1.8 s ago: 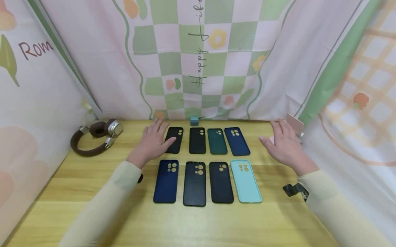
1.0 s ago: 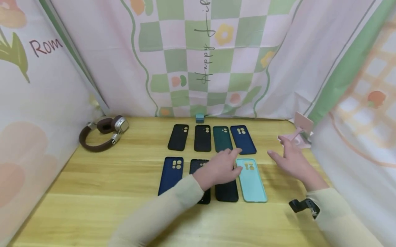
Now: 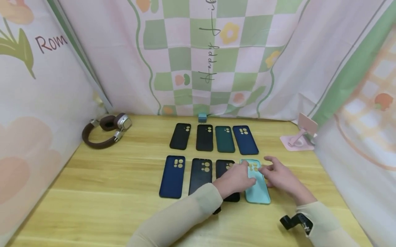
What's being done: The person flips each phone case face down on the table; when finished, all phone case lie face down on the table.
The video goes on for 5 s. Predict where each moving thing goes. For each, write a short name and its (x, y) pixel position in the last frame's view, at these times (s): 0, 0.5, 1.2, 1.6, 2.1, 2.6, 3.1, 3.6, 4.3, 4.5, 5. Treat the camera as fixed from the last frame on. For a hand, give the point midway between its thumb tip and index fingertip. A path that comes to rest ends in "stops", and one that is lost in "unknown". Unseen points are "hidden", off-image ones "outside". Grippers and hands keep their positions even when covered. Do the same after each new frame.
mint phone case: (256, 181) (257, 176) (259, 163) (252, 160) (254, 163) (257, 166) (259, 175) stops
left hand: (259, 172) (263, 174) (264, 158) (260, 152) (261, 156) (259, 166) (259, 179) (260, 176) (234, 169) (231, 170) (232, 172)
right hand: (270, 163) (274, 160) (276, 152) (266, 155) (266, 156) (271, 161) (272, 167) (276, 165) (251, 165) (245, 167) (244, 169)

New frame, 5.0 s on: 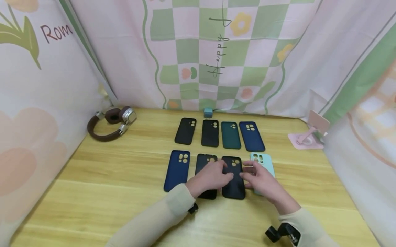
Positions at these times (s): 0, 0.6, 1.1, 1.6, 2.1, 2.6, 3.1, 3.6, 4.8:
black phone case with diagonal lens holes: (233, 178) (238, 170) (235, 162) (234, 164) (233, 171) (233, 173) (236, 177) stops
left hand: (238, 169) (245, 165) (240, 152) (237, 152) (235, 159) (236, 161) (240, 165) (222, 162) (214, 168)
right hand: (250, 167) (255, 159) (251, 157) (251, 157) (250, 163) (251, 164) (253, 165) (241, 166) (223, 165)

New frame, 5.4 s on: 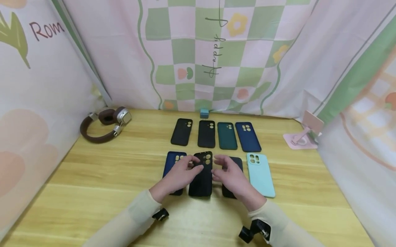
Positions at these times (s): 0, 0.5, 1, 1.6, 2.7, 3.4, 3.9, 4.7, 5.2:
navy phone case: (174, 173) (174, 173) (174, 173) (174, 173) (174, 173) (174, 173) (172, 172) (169, 171) (169, 165)
left hand: (210, 164) (211, 160) (208, 162) (203, 157) (205, 163) (180, 160) (175, 161) (175, 158) (171, 155)
right hand: (222, 163) (216, 162) (209, 167) (217, 166) (220, 167) (192, 171) (186, 168) (181, 165) (185, 165)

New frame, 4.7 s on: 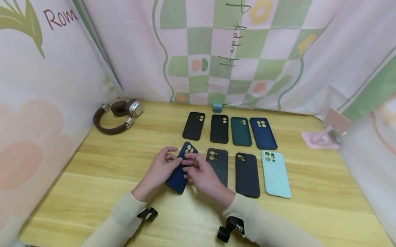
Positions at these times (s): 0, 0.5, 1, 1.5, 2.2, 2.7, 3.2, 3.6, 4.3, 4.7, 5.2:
left hand: (188, 154) (184, 151) (183, 154) (183, 156) (189, 137) (192, 121) (195, 120) (195, 119) (197, 119) (193, 120) (192, 124)
right hand: (195, 162) (198, 162) (197, 161) (201, 161) (211, 144) (207, 123) (208, 120) (210, 119) (201, 120) (201, 121) (205, 123)

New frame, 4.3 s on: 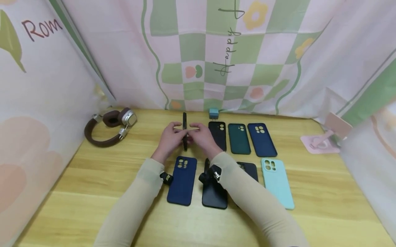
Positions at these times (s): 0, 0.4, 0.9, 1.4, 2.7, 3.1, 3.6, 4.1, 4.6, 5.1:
left hand: (193, 127) (189, 128) (188, 132) (198, 131) (224, 137) (222, 136) (221, 133) (216, 134) (217, 134) (230, 134)
right hand: (197, 128) (197, 129) (202, 131) (213, 130) (231, 134) (233, 133) (225, 135) (228, 136) (229, 134) (235, 135)

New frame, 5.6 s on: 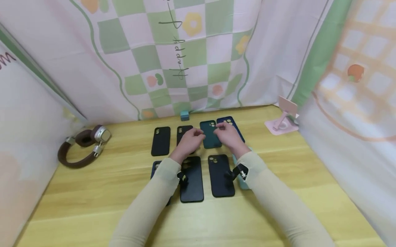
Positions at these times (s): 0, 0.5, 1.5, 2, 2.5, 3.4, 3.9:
left hand: (213, 133) (216, 134) (210, 130) (209, 133) (210, 132) (237, 131) (238, 126)
right hand: (223, 128) (222, 130) (217, 132) (221, 130) (225, 128) (251, 125) (244, 127)

